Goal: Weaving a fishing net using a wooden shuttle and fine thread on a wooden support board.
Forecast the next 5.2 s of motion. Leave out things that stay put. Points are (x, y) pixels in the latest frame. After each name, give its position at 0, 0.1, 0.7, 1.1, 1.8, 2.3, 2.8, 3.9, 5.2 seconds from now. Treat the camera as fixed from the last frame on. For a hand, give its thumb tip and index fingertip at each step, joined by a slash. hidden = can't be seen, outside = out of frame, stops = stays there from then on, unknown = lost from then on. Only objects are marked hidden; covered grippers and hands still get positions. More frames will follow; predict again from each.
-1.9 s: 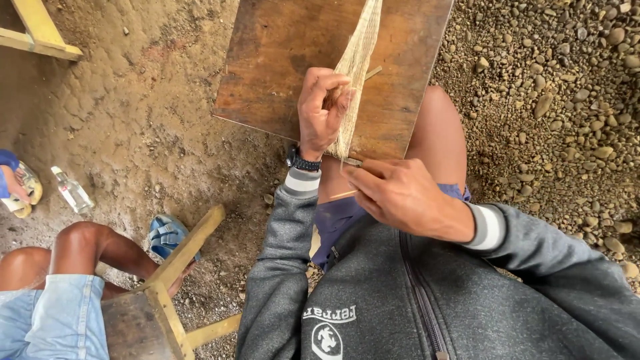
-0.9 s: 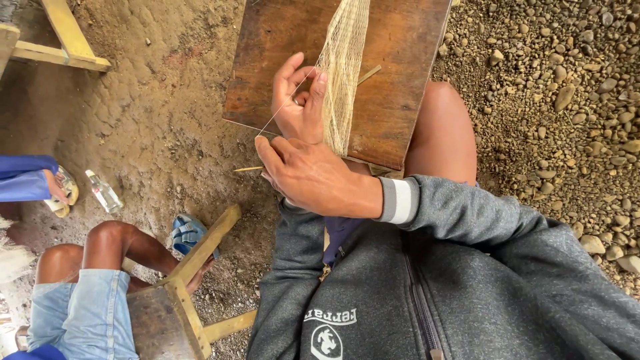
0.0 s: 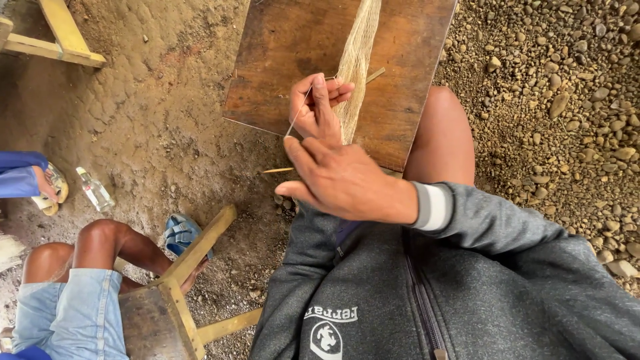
thin wooden netting shuttle: (285, 170) (304, 168) (361, 78) (352, 74) (304, 222) (468, 125) hidden (263, 271) (411, 73)
left hand: (317, 82)/(322, 76) (313, 81)/(319, 75) (320, 83)/(320, 74) (316, 79)/(321, 73) (318, 78)/(323, 72) (336, 85)/(332, 73) (344, 85)/(347, 75) (338, 76)/(351, 69) (325, 53)/(332, 59)
right hand: (277, 191)/(290, 141) (296, 183)/(303, 148) (371, 75)/(376, 71) (364, 69)/(361, 61) (306, 215)/(294, 230) (603, 152)/(597, 126) unknown

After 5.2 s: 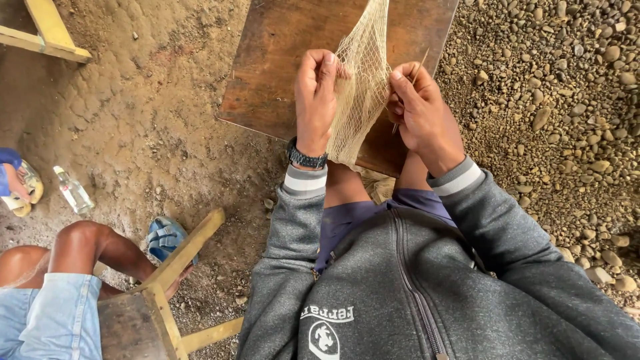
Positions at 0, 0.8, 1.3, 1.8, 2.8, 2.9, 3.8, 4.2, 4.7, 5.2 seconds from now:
beige fishing net: (360, 80) (365, 82) (364, 82) (361, 81) (353, 71) (353, 70) (352, 114) (357, 76) stops
thin wooden netting shuttle: (413, 80) (416, 80) (417, 79) (412, 79) (368, 121) (367, 120) (338, 84) (473, 19) (533, 133) (433, 151)
left hand: (329, 57)/(335, 63) (333, 62)/(338, 68) (332, 63)/(336, 64) (327, 61)/(334, 63) (320, 58)/(327, 60) (320, 58)/(327, 60) (333, 62)/(328, 56) (326, 61)/(324, 54) (332, 69)/(331, 60) (348, 80)/(343, 65)
right hand: (394, 72)/(397, 83) (394, 74)/(399, 82) (391, 78)/(396, 83) (387, 78)/(391, 82) (354, 97)/(354, 103) (351, 95)/(350, 101) (337, 68)/(336, 49) (499, 7)/(468, 16) (574, 120)/(536, 113) (495, 118)/(482, 105)

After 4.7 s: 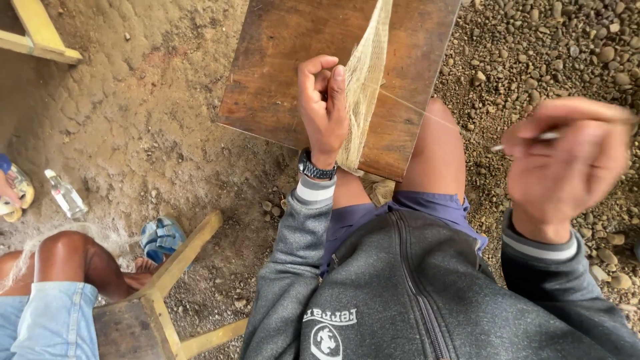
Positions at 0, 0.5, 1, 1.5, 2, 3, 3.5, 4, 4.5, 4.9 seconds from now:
beige fishing net: (364, 80) (365, 79) (365, 77) (359, 85) (358, 89) (356, 82) (351, 83) (362, 86) (365, 82) (363, 79)
thin wooden netting shuttle: (545, 137) (444, 156) (355, 173) (364, 80) (352, 77) (299, 264) (264, 277) (465, 160) (407, 200) (327, 207)
left hand: (337, 71)/(336, 61) (354, 82)/(348, 66) (352, 85)/(345, 80) (322, 77)/(331, 76) (323, 74)/(333, 73) (337, 84)/(329, 62) (329, 80)/(322, 67) (354, 94)/(353, 73) (357, 95)/(356, 82) (350, 89)/(353, 82)
right hand: (588, 124)/(549, 116) (504, 121)/(490, 107) (379, 169)/(351, 173) (374, 79)/(376, 79) (369, 79)/(359, 62) (298, 268)/(281, 266) (273, 268)/(260, 271) (456, 169)/(459, 140) (405, 193)/(390, 179) (329, 202)/(316, 172)

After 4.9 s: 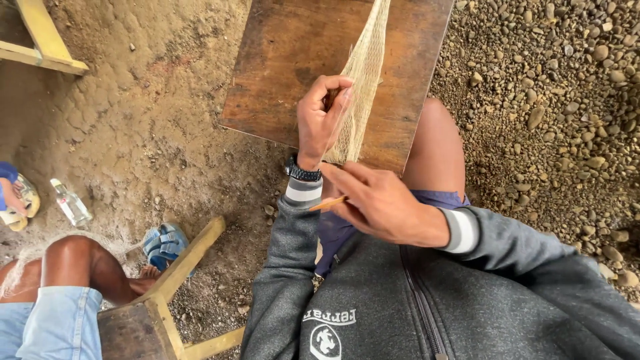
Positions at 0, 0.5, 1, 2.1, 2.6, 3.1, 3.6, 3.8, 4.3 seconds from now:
beige fishing net: (362, 80) (360, 80) (355, 80) (350, 70) (351, 81) (348, 86) (349, 103) (358, 85) (359, 84)
thin wooden netting shuttle: (330, 203) (302, 191) hidden (345, 72) (366, 81) (360, 87) (333, 47) (407, 36) (413, 56)
left hand: (350, 90)/(353, 83) (351, 91)/(346, 84) (336, 83)/(339, 83) (340, 82)/(344, 78) (337, 79)/(342, 78) (336, 78)/(340, 78) (345, 80)/(342, 78) (351, 87)/(352, 89) (354, 86)/(348, 86)
right hand: (332, 199)/(319, 169) (297, 206)/(300, 158) unknown

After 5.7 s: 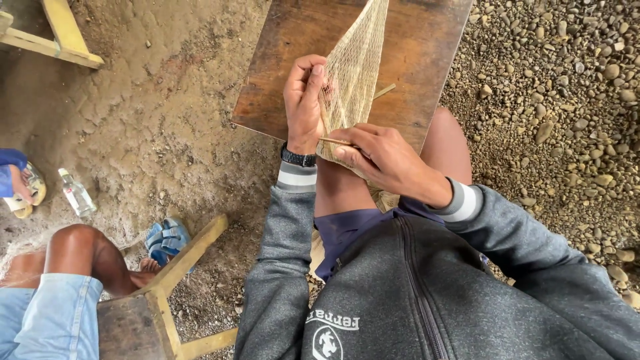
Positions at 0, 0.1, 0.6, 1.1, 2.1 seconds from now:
thin wooden netting shuttle: (342, 142) (344, 144) (374, 140) (372, 146) (355, 70)
right hand: (339, 152)/(329, 135) (343, 150)/(334, 137) (379, 144)/(362, 134) (375, 149)/(359, 141) (364, 62)/(370, 63)

